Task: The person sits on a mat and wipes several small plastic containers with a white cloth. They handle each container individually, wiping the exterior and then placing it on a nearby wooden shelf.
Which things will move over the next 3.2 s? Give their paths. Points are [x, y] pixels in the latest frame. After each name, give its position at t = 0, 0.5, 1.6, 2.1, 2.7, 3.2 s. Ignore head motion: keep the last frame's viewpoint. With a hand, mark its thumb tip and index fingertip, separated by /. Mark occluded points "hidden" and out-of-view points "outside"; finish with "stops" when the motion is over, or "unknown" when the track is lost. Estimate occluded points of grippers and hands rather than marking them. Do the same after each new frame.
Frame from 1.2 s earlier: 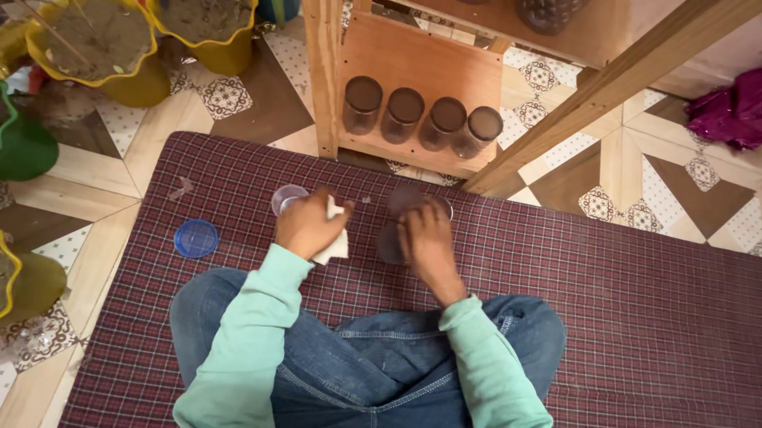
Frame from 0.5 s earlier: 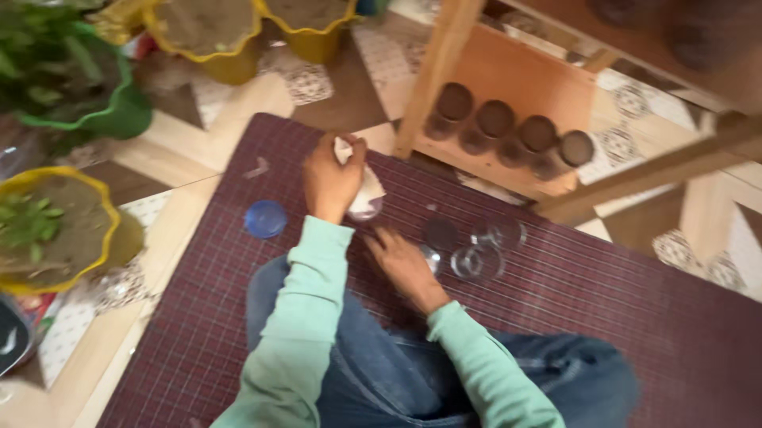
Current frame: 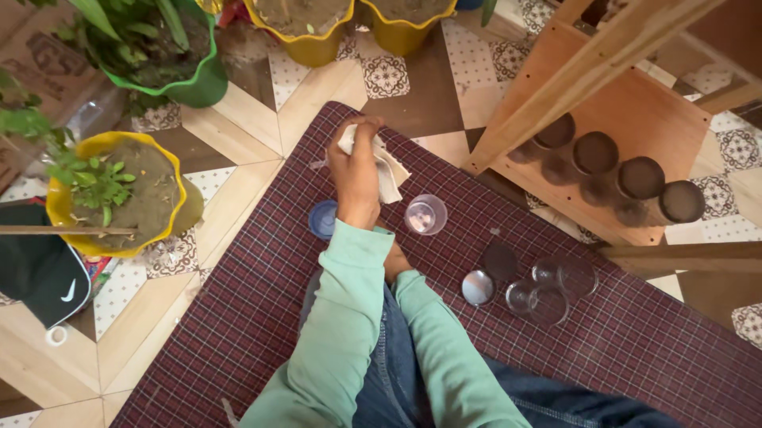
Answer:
white cloth: [381, 166] [384, 163] [476, 257] [466, 271] [465, 269] [501, 280]
blue plastic lid: [325, 219] [424, 204] [656, 310] [619, 303] [597, 310] [643, 335]
translucent plastic container: [425, 215] [420, 211] [615, 310] [588, 306] [578, 306] [591, 296]
left hand: [369, 125]/[379, 123] [372, 121]/[386, 120] [512, 238]/[492, 231] [492, 274]/[478, 246] [489, 269]/[491, 239] [531, 264]/[530, 257]
right hand: [355, 248]/[350, 243] [410, 231]/[421, 220] [615, 308]/[639, 316] [590, 306]/[613, 311] [569, 322]/[609, 293] [605, 320]/[649, 305]

